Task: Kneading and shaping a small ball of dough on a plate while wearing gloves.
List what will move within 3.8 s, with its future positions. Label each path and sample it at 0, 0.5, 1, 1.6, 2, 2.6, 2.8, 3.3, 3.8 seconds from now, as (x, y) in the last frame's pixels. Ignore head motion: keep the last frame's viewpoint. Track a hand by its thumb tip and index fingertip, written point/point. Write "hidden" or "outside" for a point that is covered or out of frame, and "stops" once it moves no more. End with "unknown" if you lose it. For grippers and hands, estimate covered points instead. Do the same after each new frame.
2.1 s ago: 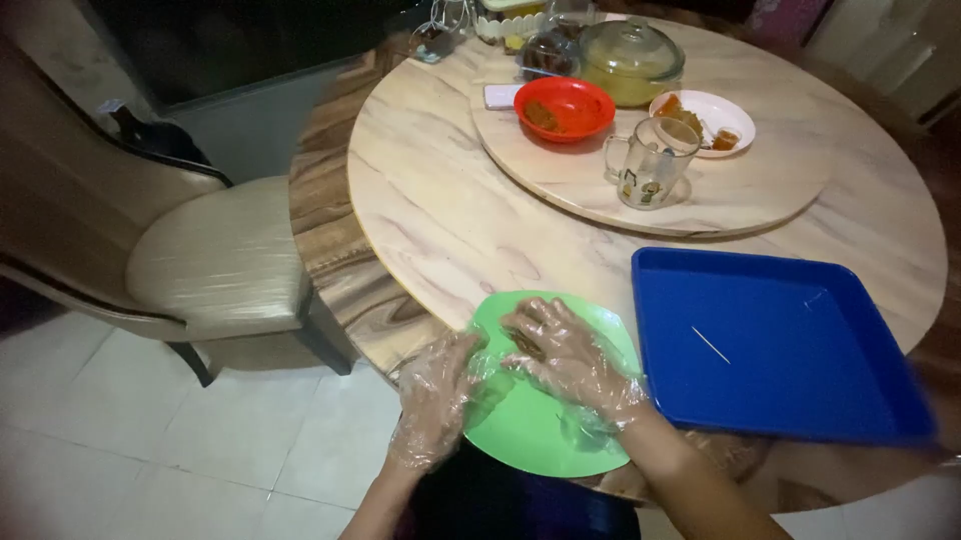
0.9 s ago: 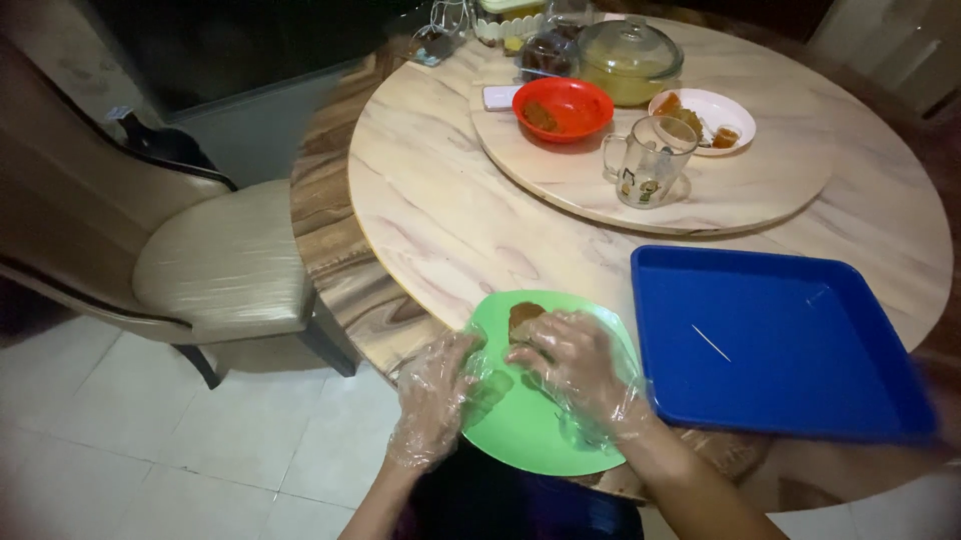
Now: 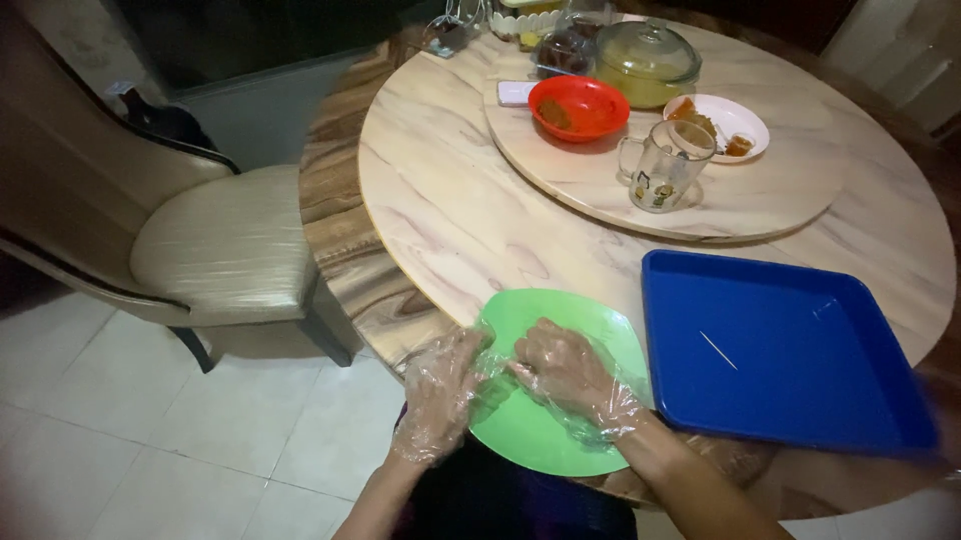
brown dough ball: (533, 364) (538, 336) (531, 351) (553, 357) (538, 349) (541, 359) (547, 350) (529, 362) (534, 363)
left hand: (501, 380)/(487, 338) (499, 375)/(486, 334) (486, 368)/(485, 332) (494, 373)/(491, 335) (485, 373)/(496, 337) stops
right hand: (511, 359)/(527, 363) (513, 366)/(531, 339) (504, 360)/(521, 353) (527, 337)/(548, 366) (511, 362)/(514, 328) (506, 371)/(538, 368) (516, 360)/(542, 356) (506, 387)/(517, 359) (505, 378)/(538, 373)

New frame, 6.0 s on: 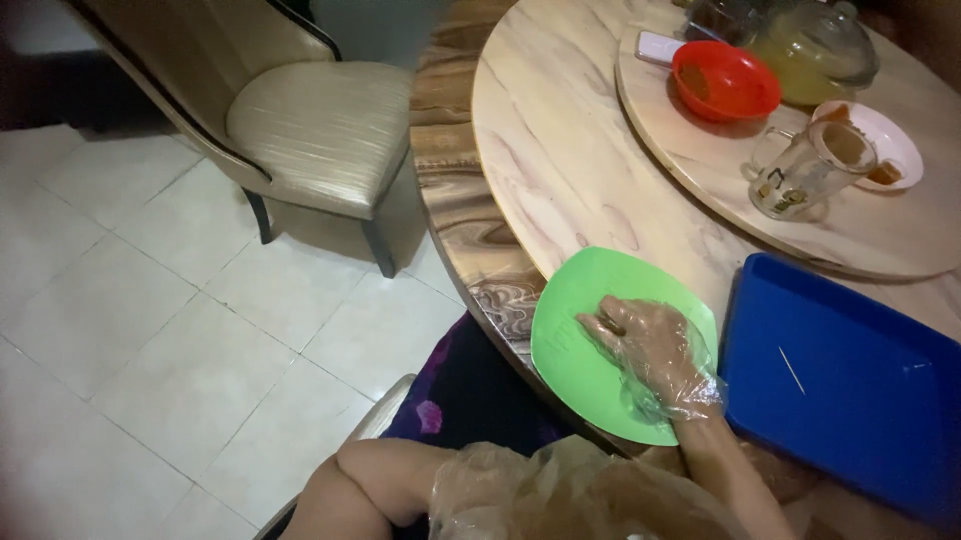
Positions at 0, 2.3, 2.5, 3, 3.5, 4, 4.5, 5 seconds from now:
brown dough ball: (611, 322) (599, 313) (606, 323) (632, 306) (601, 312) (596, 330) (638, 319) (604, 328)
right hand: (580, 320)/(611, 325) (574, 322)/(593, 305) (576, 320)/(599, 328) (601, 312)/(633, 315) (573, 324)/(586, 296) (566, 324)/(594, 335) (600, 323)/(623, 302) (572, 330)/(594, 318)

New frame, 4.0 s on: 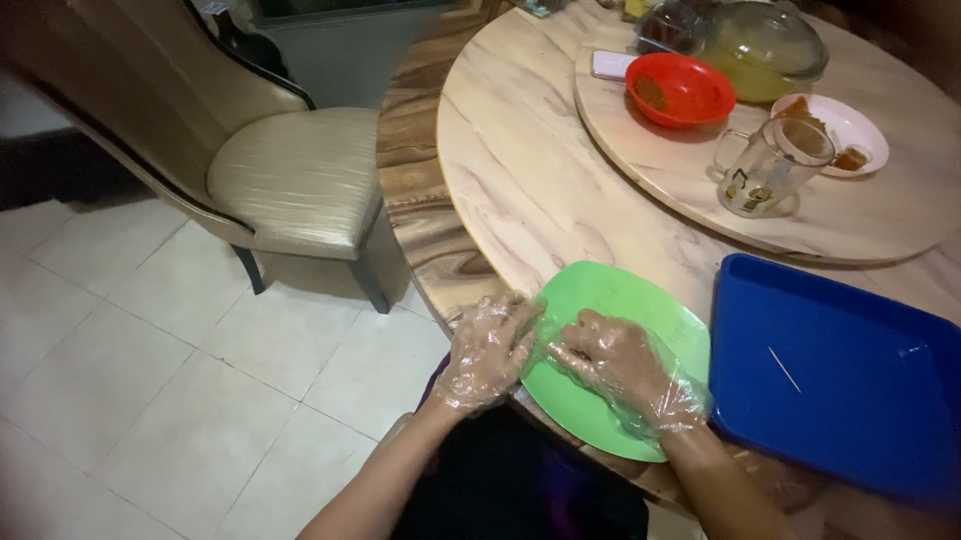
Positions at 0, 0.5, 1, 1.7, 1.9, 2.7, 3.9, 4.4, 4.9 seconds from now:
brown dough ball: (580, 349) (614, 336) (588, 346) (623, 325) (593, 329) (622, 347) (610, 361) (634, 345) (582, 340)
right hand: (549, 348)/(579, 355) (576, 345)/(599, 320) (556, 353)/(578, 337) (588, 327)/(617, 333) (594, 342)/(608, 310) (592, 336)/(615, 360) (576, 353)/(604, 367) (599, 333)/(621, 352) (552, 345)/(568, 316)

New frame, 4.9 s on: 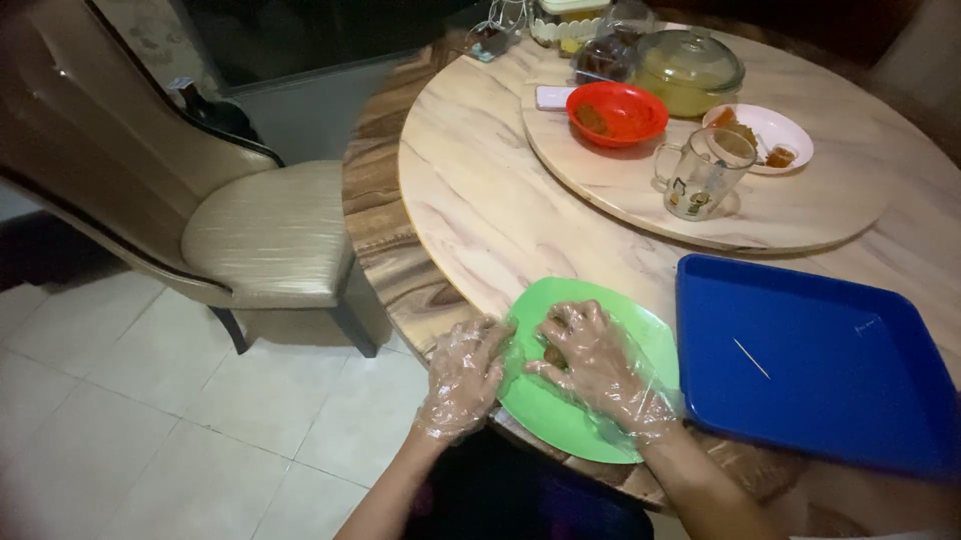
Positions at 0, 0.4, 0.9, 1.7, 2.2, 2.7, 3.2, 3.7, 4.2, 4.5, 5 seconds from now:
brown dough ball: (557, 354) (568, 360) (612, 354) (570, 371) (592, 357) (560, 378) (555, 410) (567, 400) (564, 373) (566, 387) (578, 381)
green plastic plate: (587, 369) (587, 366) (589, 366) (589, 366) (585, 393) (576, 402) stops
left hand: (499, 357)/(511, 328) (501, 355)/(512, 321) (500, 355)/(515, 322) (526, 360)/(512, 325) (526, 376)/(507, 342) (578, 295)/(560, 298) stops
right hand: (529, 363)/(541, 333) (538, 362)/(562, 362) (567, 336)/(592, 361) (542, 378)/(561, 367) (559, 359)/(577, 372) (553, 383)/(556, 368) (526, 418)/(540, 402) (543, 386)/(563, 406) (556, 389)/(555, 344) (541, 399)/(563, 374) (555, 381)/(584, 389)

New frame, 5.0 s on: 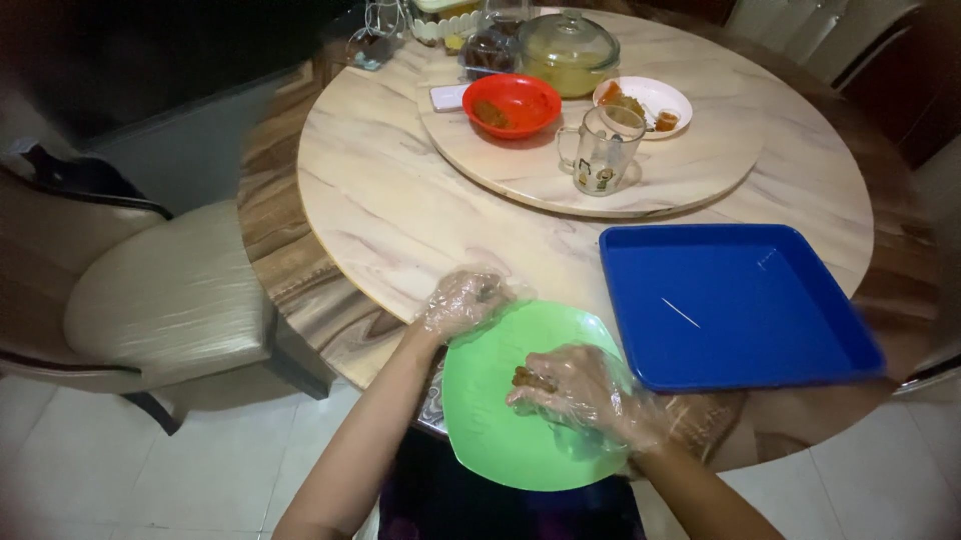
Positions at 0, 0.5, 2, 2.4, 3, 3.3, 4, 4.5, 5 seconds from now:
brown dough ball: (532, 380) (529, 378) (527, 400) (526, 406) (550, 371) (523, 389) (550, 382) (517, 393) (519, 404)
right hand: (509, 386)/(539, 386) (514, 407)/(507, 372) (509, 414)/(511, 388) (495, 421)/(513, 407) (511, 398)/(546, 372) (501, 415)/(516, 376) (519, 375)/(539, 389) (509, 381)/(511, 354) (496, 424)/(514, 397)

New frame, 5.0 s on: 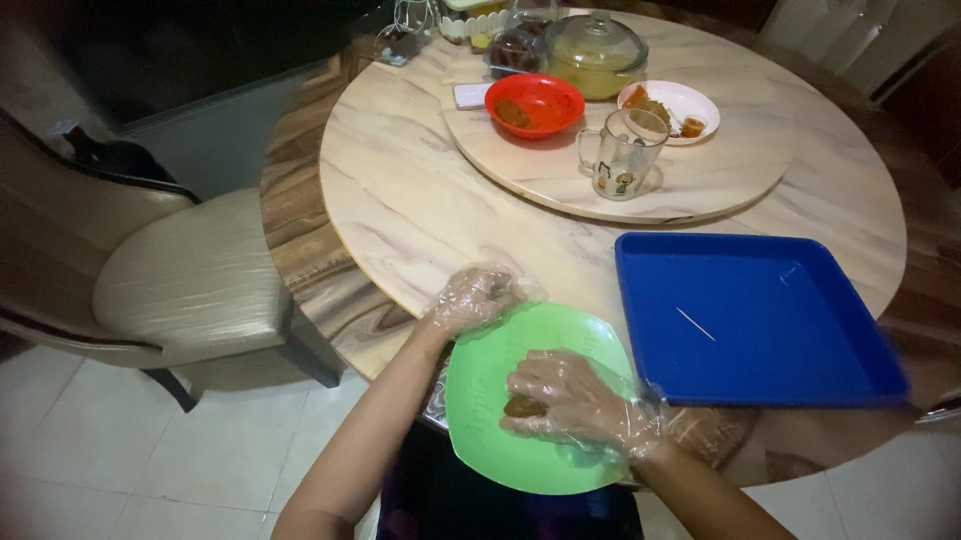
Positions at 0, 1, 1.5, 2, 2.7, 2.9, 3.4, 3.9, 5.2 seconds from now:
brown dough ball: (526, 405) (505, 381) (514, 395) (526, 401) (554, 374) (537, 371) (530, 407) (529, 410) (533, 392)
right hand: (502, 424)/(521, 397) (510, 423)/(501, 374) (493, 421)/(480, 377) (496, 411)/(514, 401) (515, 383)/(545, 387) (516, 394)/(525, 366) (507, 441)/(499, 399) (498, 426)/(511, 408) (502, 426)/(506, 384)

